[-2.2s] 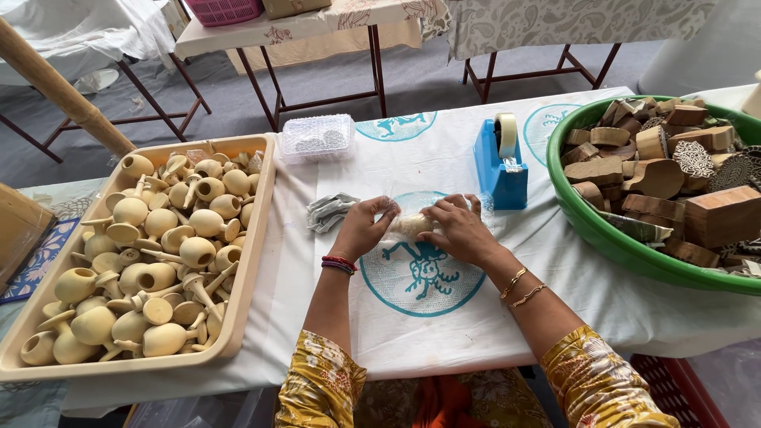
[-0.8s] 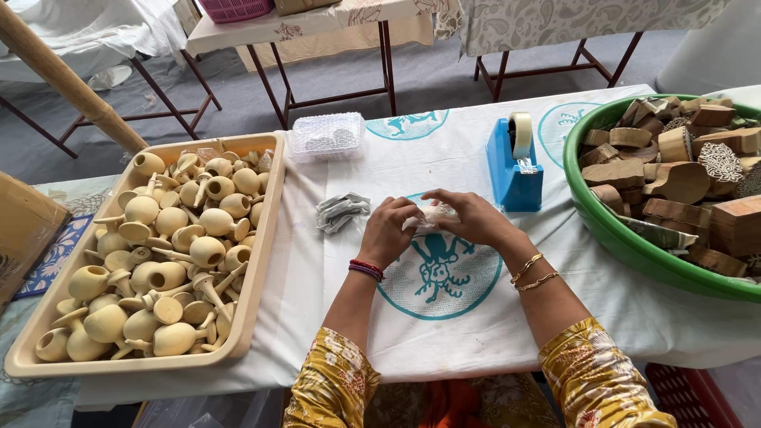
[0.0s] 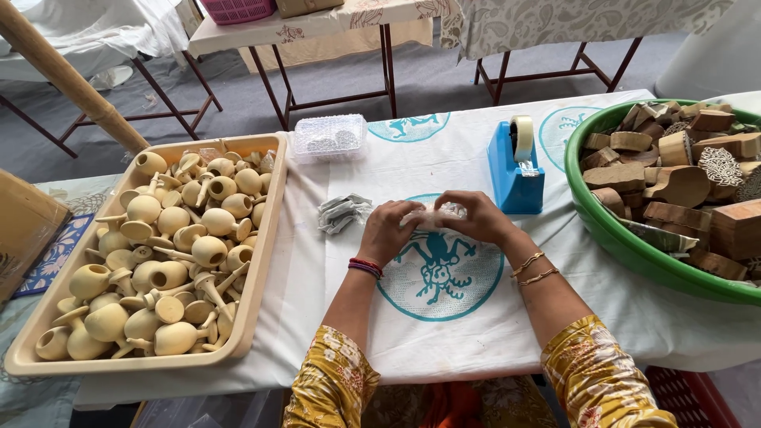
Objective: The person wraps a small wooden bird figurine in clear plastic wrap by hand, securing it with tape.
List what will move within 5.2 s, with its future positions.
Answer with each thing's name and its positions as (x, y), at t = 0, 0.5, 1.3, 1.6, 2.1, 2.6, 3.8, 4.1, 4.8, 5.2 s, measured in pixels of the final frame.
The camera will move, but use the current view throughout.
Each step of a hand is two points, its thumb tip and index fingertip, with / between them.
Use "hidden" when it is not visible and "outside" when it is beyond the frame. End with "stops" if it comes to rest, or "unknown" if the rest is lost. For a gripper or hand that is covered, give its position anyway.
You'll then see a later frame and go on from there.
wooden figurine in clear plastic wrap: (433, 218) (432, 222) (431, 190) (422, 200) (408, 208) (400, 201) (447, 220) (454, 227) (427, 186) (431, 196)
left hand: (423, 220)/(423, 208) (419, 216)/(417, 219) (399, 190)/(403, 181) (389, 185)/(400, 182) (347, 179)/(362, 181) (365, 184)/(376, 185) (432, 229)/(426, 213) (442, 241)/(439, 209) (419, 202)/(420, 199) (431, 210)/(424, 201)
right hand: (436, 225)/(436, 209) (431, 229)/(421, 210) (443, 214)/(449, 194) (435, 222)/(438, 203) (433, 230)/(429, 212) (424, 229)/(426, 218) (463, 215)/(446, 198) (460, 226)/(447, 217) (477, 181)/(503, 150) (471, 175)/(505, 147)

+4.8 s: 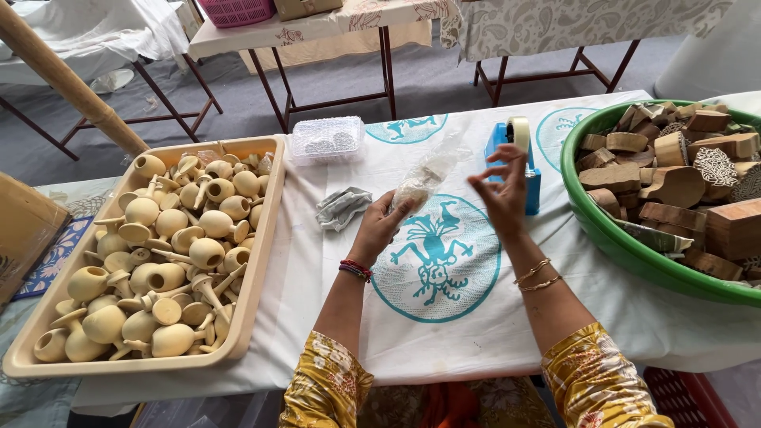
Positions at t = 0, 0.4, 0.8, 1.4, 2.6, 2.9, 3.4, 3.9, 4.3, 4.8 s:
wooden figurine in clear plastic wrap: (420, 185) (424, 195) (439, 197) (424, 175) (423, 170) (422, 173) (421, 186) (423, 184) (411, 174) (425, 190)
left hand: (412, 201)/(414, 198) (424, 210)/(417, 200) (426, 216)/(427, 208) (421, 206)/(414, 188) (400, 192)/(414, 210) (397, 192)/(413, 214) (404, 196)/(416, 217) (415, 201)/(419, 210) (415, 202)/(386, 177) (426, 213)/(409, 185)
right hand: (468, 180)/(495, 148) (463, 174)/(498, 145) (477, 164)/(489, 151) (436, 194)/(434, 194) (437, 203)/(436, 191) (426, 221)/(432, 185) (435, 206)/(435, 201) (442, 189)/(444, 189) (511, 156)/(515, 154) (521, 168)/(537, 158)

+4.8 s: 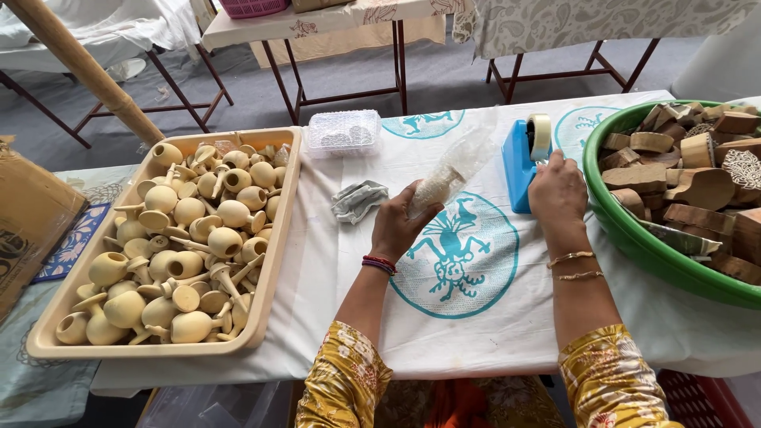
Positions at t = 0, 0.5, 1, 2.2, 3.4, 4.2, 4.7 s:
left hand: (443, 207)/(425, 180) (444, 210)/(427, 183) (444, 210)/(425, 184) (423, 191)/(436, 204) (432, 200)/(435, 193) (429, 201)/(442, 204) (419, 200)/(438, 212)
right hand: (539, 165)/(555, 155) (548, 155)/(545, 160) (543, 157)/(543, 155) (490, 197)/(503, 187) (453, 192)/(467, 178) (454, 196)/(471, 192) (475, 185)/(480, 171)

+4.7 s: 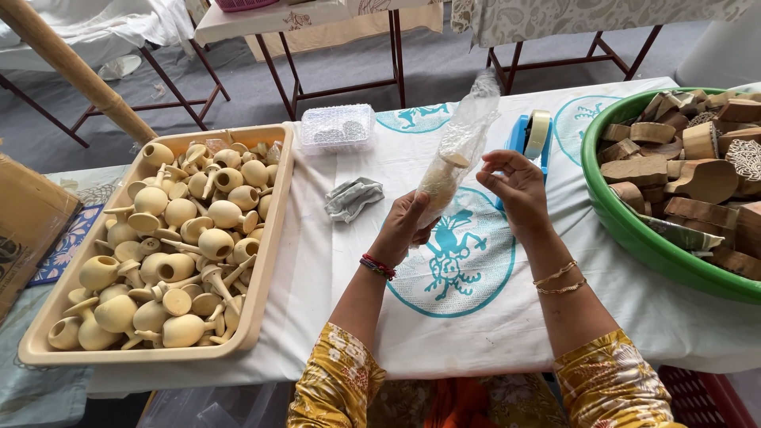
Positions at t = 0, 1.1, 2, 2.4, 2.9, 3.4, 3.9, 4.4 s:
wooden figurine in clear plastic wrap: (447, 169) (429, 162) stops
blue tape dispenser: (529, 159) (529, 159) (529, 159) (529, 159) (529, 159) (529, 159) (529, 159) (513, 125)
left hand: (422, 194)/(441, 205) (410, 185)/(425, 199) (405, 183)/(422, 193) (405, 182)/(422, 192) (407, 183)/(423, 191) stops
right hand: (478, 177)/(484, 163) (477, 201)/(509, 127) (459, 206)/(462, 177) (508, 185)/(513, 168) (512, 182)/(523, 163) (513, 182)/(502, 168) (500, 176)/(567, 136) (512, 144)/(540, 113)

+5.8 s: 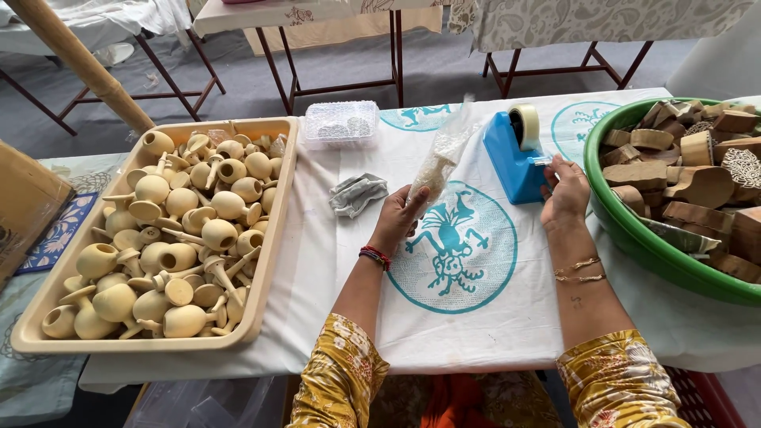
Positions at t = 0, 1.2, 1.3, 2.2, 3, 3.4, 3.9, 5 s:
wooden figurine in clear plastic wrap: (438, 166) (429, 162) (429, 162) (456, 178) (457, 179) (457, 181) (471, 186) (487, 173)
left hand: (425, 189)/(432, 196) (409, 179)/(424, 197) (409, 179)/(424, 198) (435, 192)/(442, 217) (432, 191)/(443, 214) (430, 191)/(444, 212) (439, 197)/(454, 218) (448, 209)/(433, 168)
right hand: (557, 156)/(557, 160) (458, 216)/(455, 209) (452, 221)/(450, 213) (458, 209)/(464, 200) (498, 183)/(514, 165) (468, 221)/(479, 191) (490, 189)/(525, 165) (454, 198)/(442, 187)

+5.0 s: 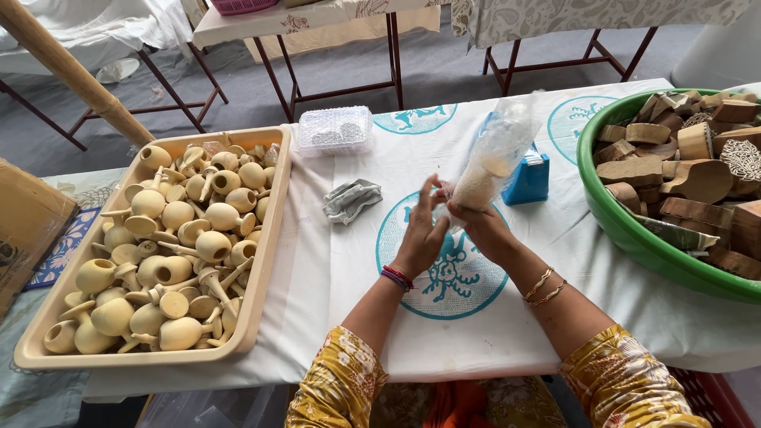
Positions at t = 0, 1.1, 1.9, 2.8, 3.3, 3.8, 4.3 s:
wooden figurine in clear plastic wrap: (485, 176) (433, 210) (443, 196) (461, 213) (449, 225) (437, 234) (432, 211)
left hand: (447, 213)/(431, 173) (429, 211)/(438, 191) (431, 209)/(425, 176) (425, 219)/(424, 213) (426, 233)/(431, 218) (443, 256)/(440, 236) (435, 239)/(419, 191)
right hand: (453, 202)/(441, 191) (440, 228)/(436, 205) (453, 214)/(461, 202) (467, 203)/(466, 193) (453, 213)/(437, 206) (449, 209)/(416, 205) (438, 248)/(430, 221)

